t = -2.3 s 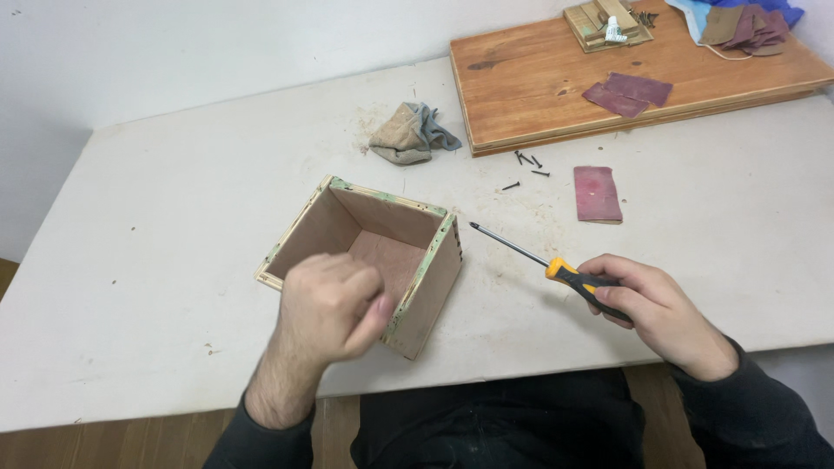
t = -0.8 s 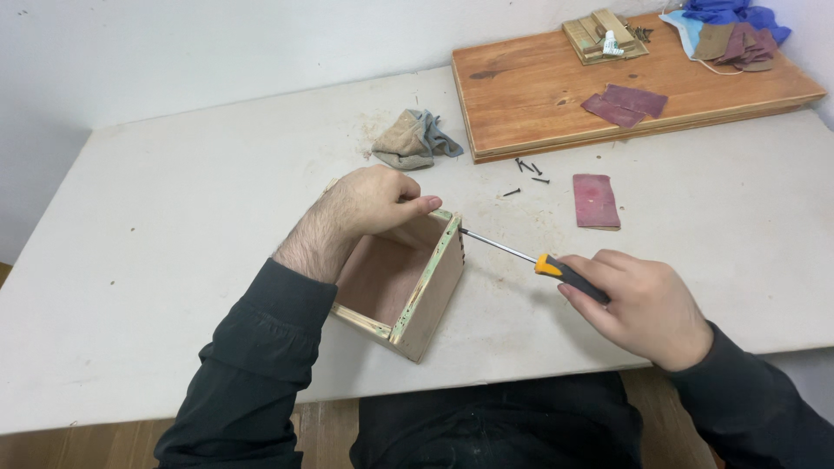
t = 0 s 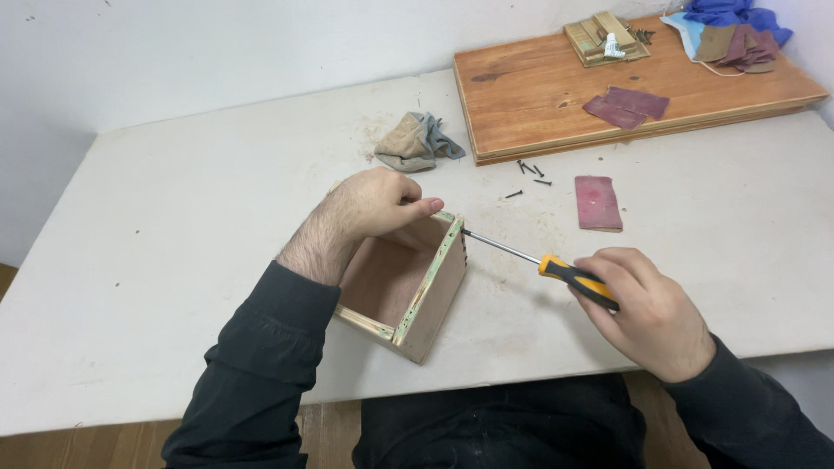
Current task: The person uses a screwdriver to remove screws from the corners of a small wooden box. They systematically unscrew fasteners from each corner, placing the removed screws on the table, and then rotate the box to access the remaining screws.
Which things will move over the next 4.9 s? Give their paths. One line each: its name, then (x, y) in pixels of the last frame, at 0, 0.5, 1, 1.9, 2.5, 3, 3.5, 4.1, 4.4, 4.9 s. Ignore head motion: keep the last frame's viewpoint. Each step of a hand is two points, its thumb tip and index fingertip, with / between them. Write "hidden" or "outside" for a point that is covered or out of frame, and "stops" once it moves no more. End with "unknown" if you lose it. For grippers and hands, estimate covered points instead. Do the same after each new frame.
left hand: (440, 201)/(394, 217) (439, 202)/(394, 218) (443, 214)/(395, 219) (425, 237)/(399, 218) (426, 236)/(397, 219) (426, 236)/(398, 218) (426, 236)/(399, 218) (419, 235)/(414, 215) stops
right hand: (578, 287)/(583, 263) (578, 296)/(589, 269) (572, 283)/(593, 272) (568, 288)/(580, 274) (558, 290)/(576, 262) (557, 280)/(570, 259) (563, 280)/(572, 258) (552, 280)/(556, 266) (540, 278)/(544, 262) (475, 248)/(476, 230)

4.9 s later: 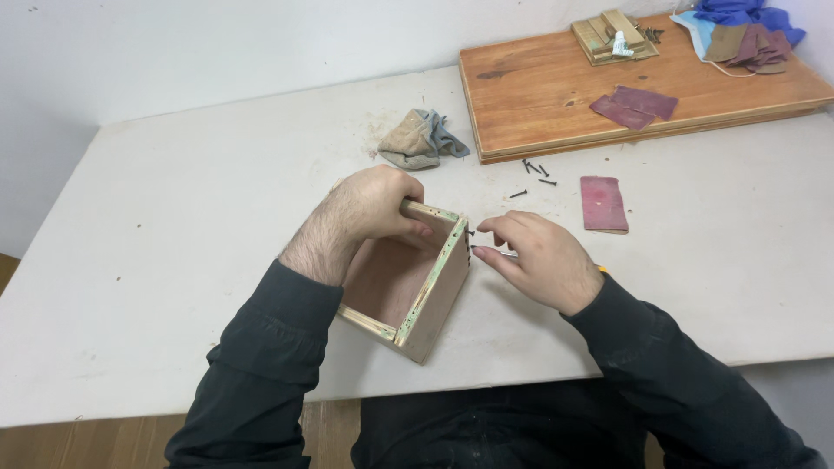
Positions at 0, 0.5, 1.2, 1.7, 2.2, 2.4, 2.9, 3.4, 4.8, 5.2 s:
black screw: (470, 232) (471, 233) (474, 233) (476, 239) (519, 185) (494, 183) stops
left hand: (423, 236)/(416, 215) (427, 236)/(417, 214) (421, 235)/(415, 215) (426, 236)/(415, 214) (423, 238)/(416, 216) (422, 237)/(417, 214) (428, 235)/(399, 217) stops
right hand: (479, 248)/(481, 230) (470, 233)/(475, 234) (476, 236)/(475, 229) (479, 241)/(484, 241) (526, 179)/(530, 178) (530, 207)/(539, 203) (573, 275)/(570, 264) (596, 277)/(582, 270) (590, 277)/(574, 269) (593, 269)/(565, 279)

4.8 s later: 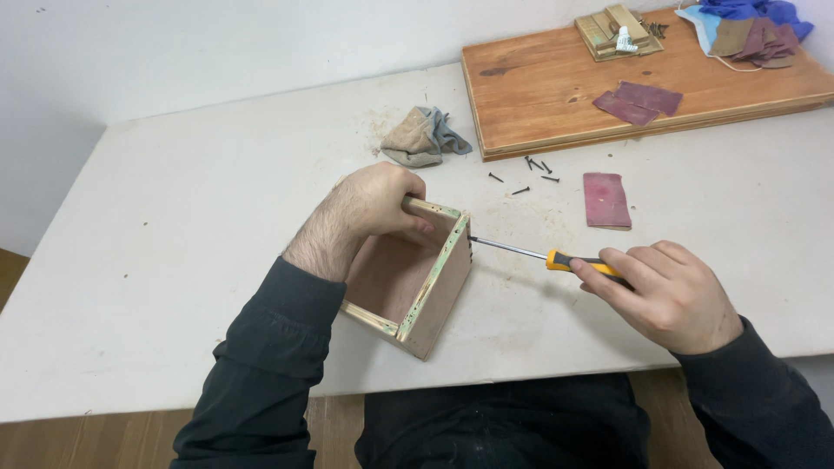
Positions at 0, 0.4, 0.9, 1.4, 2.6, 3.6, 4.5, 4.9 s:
right hand: (594, 272)/(578, 264) (596, 266)/(569, 275) (579, 299)/(582, 248) (579, 281)/(574, 268) (581, 285)/(573, 260) (584, 277)/(581, 260) (581, 278)/(580, 258) (588, 273)/(563, 284)

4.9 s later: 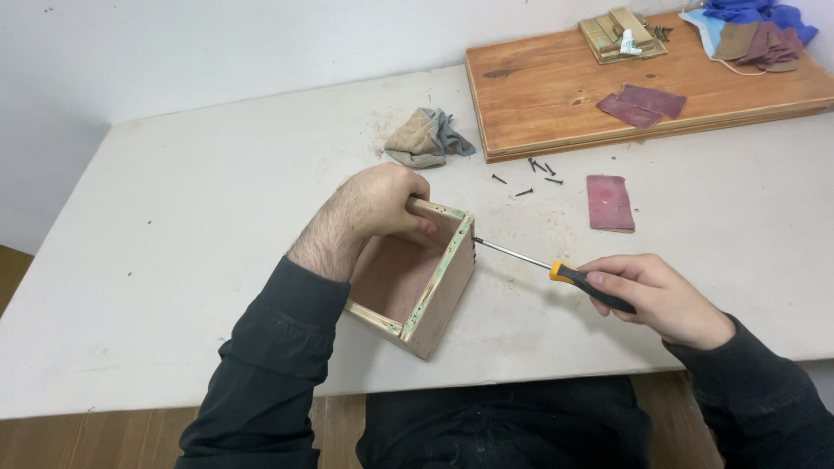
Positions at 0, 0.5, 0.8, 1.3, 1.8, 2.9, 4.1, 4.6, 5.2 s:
right hand: (591, 276)/(566, 287) (584, 286)/(566, 274) (587, 292)/(579, 264) (588, 287)/(582, 262) (592, 286)/(582, 262) (586, 287)/(571, 292) (593, 281)/(583, 287) (587, 291)/(592, 268) (589, 290)/(589, 263)

